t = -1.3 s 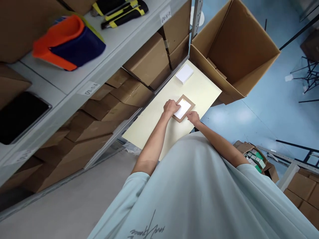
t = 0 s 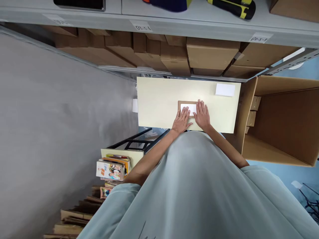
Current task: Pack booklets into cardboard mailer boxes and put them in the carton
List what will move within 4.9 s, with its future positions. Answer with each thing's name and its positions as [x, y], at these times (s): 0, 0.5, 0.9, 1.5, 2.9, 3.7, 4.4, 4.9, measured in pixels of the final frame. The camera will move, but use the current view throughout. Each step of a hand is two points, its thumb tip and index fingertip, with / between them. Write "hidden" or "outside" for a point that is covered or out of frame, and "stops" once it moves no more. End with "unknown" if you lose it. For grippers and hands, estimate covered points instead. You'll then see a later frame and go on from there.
left hand: [192, 122]/[189, 110] [189, 119]/[185, 106] [187, 118]/[183, 105] [187, 123]/[187, 110] [188, 114]/[183, 102] [188, 114]/[183, 102] unknown

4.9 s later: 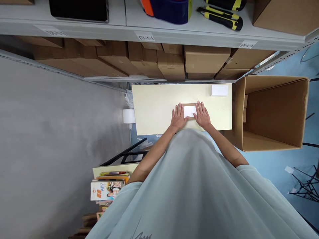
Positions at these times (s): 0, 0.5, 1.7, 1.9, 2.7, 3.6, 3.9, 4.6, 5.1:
orange and blue tape dispenser: [166, 10] [166, 10] [166, 10] [166, 10] outside [187, 119] [189, 122] [192, 125] [193, 125]
left hand: [189, 116]/[183, 105] [184, 115]/[180, 106] [166, 107]/[164, 101] [156, 90]/[153, 80] [161, 35]/[161, 4] [174, 112]/[176, 108] [179, 113]/[182, 113] [184, 120]/[184, 116] [183, 119]/[183, 121]
right hand: [193, 113]/[196, 103] [197, 113]/[199, 104] [188, 107]/[189, 100] [187, 90]/[188, 79] [161, 13]/[166, 8] [185, 124]/[187, 126] [187, 129]/[189, 127] [191, 134]/[195, 131] [192, 132]/[198, 130]

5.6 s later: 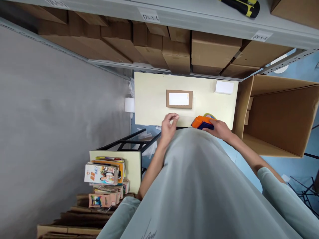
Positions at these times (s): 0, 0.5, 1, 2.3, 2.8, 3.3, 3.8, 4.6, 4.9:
small cardboard mailer box with white label: [179, 99] [179, 99] [179, 99] hidden [181, 95] [185, 95] [189, 102] stops
orange and blue tape dispenser: [204, 122] [209, 110] [206, 105] [196, 112] [195, 116] [211, 111] [197, 111] [202, 122] [223, 123]
left hand: [179, 116]/[178, 118] [183, 114]/[181, 115] [180, 108]/[180, 109] unknown
right hand: [203, 129]/[207, 126] [206, 116]/[210, 112] [202, 110]/[206, 106] [196, 116]/[197, 113] [197, 119]/[196, 117] [209, 115]/[212, 112] [199, 115]/[200, 110] [202, 127]/[203, 122] [220, 127]/[224, 124]

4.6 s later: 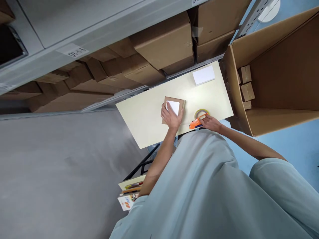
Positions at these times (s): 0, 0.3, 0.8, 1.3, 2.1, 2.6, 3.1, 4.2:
small cardboard mailer box with white label: [173, 110] [174, 110] [181, 111] [171, 117] [168, 113] [172, 113] [173, 113] [152, 131]
orange and blue tape dispenser: [199, 119] [222, 110] [201, 97] [193, 114] [208, 115] [197, 98] [195, 100] outside
left hand: [182, 109]/[167, 102] [183, 109]/[168, 102] [189, 118]/[182, 103] [176, 120]/[162, 113] [173, 109]/[157, 110] [181, 112]/[166, 106] [182, 111]/[168, 105] [78, 47]/outside
right hand: [200, 125]/[200, 120] [218, 117]/[222, 113] [204, 102]/[204, 98] [195, 118]/[193, 114] [210, 120]/[209, 117] [196, 105]/[199, 100] [191, 106]/[197, 101] [60, 4]/outside

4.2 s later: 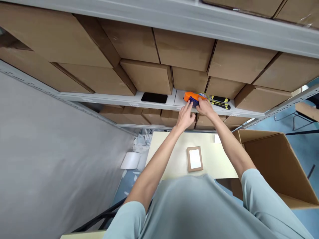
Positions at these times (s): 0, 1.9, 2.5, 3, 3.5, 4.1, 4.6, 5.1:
small cardboard mailer box with white label: [195, 159] [198, 156] [199, 156] [198, 154] [189, 153] [188, 157] [186, 159] [186, 160]
left hand: [193, 114]/[193, 102] [193, 166]/[190, 163] [192, 155]/[192, 155] [193, 161]/[192, 155] [184, 159]/[186, 156] [186, 169]/[189, 158] [180, 171]/[187, 161] [177, 168]/[177, 155]

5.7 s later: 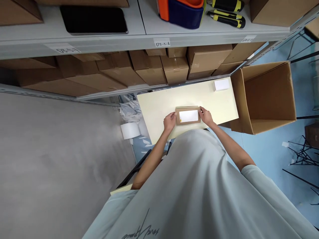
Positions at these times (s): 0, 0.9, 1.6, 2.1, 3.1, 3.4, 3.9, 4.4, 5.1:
small cardboard mailer box with white label: [188, 116] [194, 111] [228, 101] [260, 104] [265, 111] [262, 113] [250, 114] [245, 114] [239, 115]
left hand: [176, 113]/[176, 112] [185, 114]/[185, 114] [220, 100]/[214, 100] [260, 100]/[253, 98] [259, 108]/[257, 107] [256, 114]/[254, 113] [246, 114]/[244, 116] [238, 112]/[236, 113] [232, 114]/[231, 116]
right hand: [198, 110]/[198, 107] [206, 116]/[204, 110] [239, 110]/[235, 104] [264, 114]/[259, 111] [272, 119]/[266, 117] [270, 117]/[265, 116] [254, 115]/[253, 113] [251, 113]/[248, 111] [244, 114]/[243, 111]

